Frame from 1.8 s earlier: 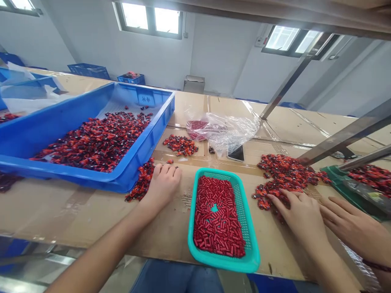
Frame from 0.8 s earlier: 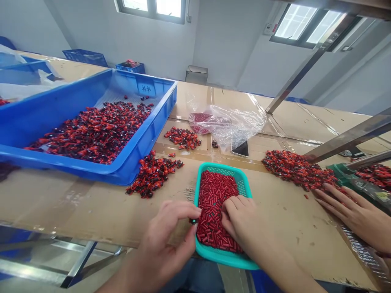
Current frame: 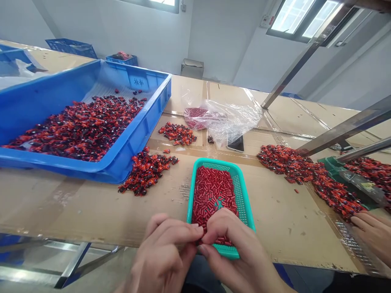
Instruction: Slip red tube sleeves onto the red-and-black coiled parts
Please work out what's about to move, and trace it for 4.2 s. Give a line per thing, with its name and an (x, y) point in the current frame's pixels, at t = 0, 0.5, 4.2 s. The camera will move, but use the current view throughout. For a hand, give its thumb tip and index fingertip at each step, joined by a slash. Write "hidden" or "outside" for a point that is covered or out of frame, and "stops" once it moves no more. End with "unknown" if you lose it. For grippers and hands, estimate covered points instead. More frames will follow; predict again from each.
red-and-black coiled part: (199, 241) (246, 198) (279, 186)
left hand: (183, 239)/(187, 265) (192, 191)/(196, 193) (181, 182)/(188, 179)
right hand: (202, 240)/(206, 243) (246, 206)/(242, 199) (212, 204)/(210, 212)

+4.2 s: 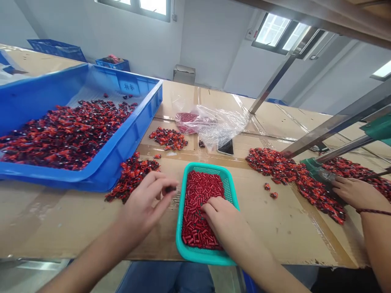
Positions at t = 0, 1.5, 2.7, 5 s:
red-and-black coiled part: (170, 189) (215, 255) (270, 200) (270, 200)
red-and-black coiled part: hidden hidden (171, 217) (200, 277)
left hand: (171, 188)/(178, 185) (196, 274)/(208, 263) (179, 221)/(186, 213) (178, 273)/outside
right hand: (202, 209)/(201, 217) (215, 255)/(198, 233) (206, 208)/(200, 212) outside

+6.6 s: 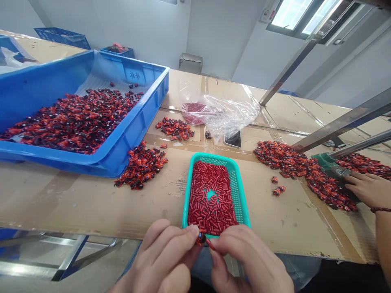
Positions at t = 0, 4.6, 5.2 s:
red-and-black coiled part: (201, 238) (181, 233) (178, 246)
red tube sleeve: (209, 243) (241, 227) (225, 220)
left hand: (186, 239)/(184, 271) (171, 232)/(159, 268) (181, 238)/(168, 289)
right hand: (215, 242)/(209, 249) (244, 224)/(241, 226) (228, 222)/(228, 220)

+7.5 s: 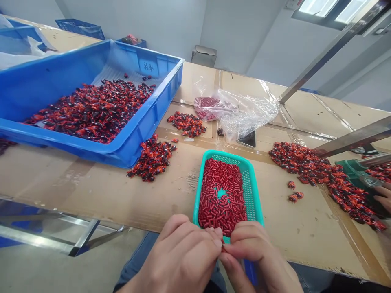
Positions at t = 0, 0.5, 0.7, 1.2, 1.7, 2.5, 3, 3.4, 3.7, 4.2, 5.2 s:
red-and-black coiled part: (221, 244) (264, 208) (274, 199) (287, 198) (287, 198) (287, 198) (287, 198) hidden hidden hidden hidden
red-and-black coiled part: hidden hidden hidden hidden (191, 236) (199, 240) (261, 205) (282, 193) stops
red-and-black coiled part: hidden hidden hidden hidden hidden hidden hidden hidden hidden (198, 211) (213, 243)

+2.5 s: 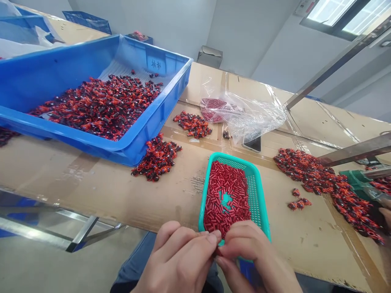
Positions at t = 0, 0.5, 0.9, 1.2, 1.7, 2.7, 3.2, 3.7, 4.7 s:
red-and-black coiled part: (217, 249) (272, 212) (290, 200) (292, 200) (296, 199) (296, 199) (296, 199) hidden hidden
red-and-black coiled part: hidden hidden hidden hidden (210, 216) (223, 249) (242, 272) hidden hidden

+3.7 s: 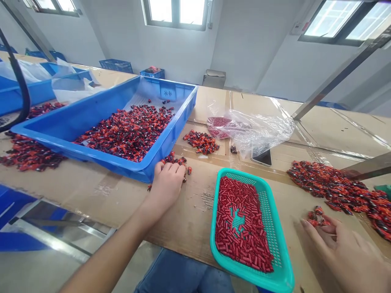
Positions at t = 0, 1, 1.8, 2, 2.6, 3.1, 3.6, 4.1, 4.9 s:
red-and-black coiled part: hidden (200, 200) (220, 256) (220, 260) (228, 275) (233, 283) (243, 274) (314, 217) hidden
left hand: (181, 174)/(182, 175) (200, 201)/(205, 197) (219, 255)/(223, 259) (224, 260)/(219, 260) (217, 273)/(224, 290) (218, 270)/outside unknown

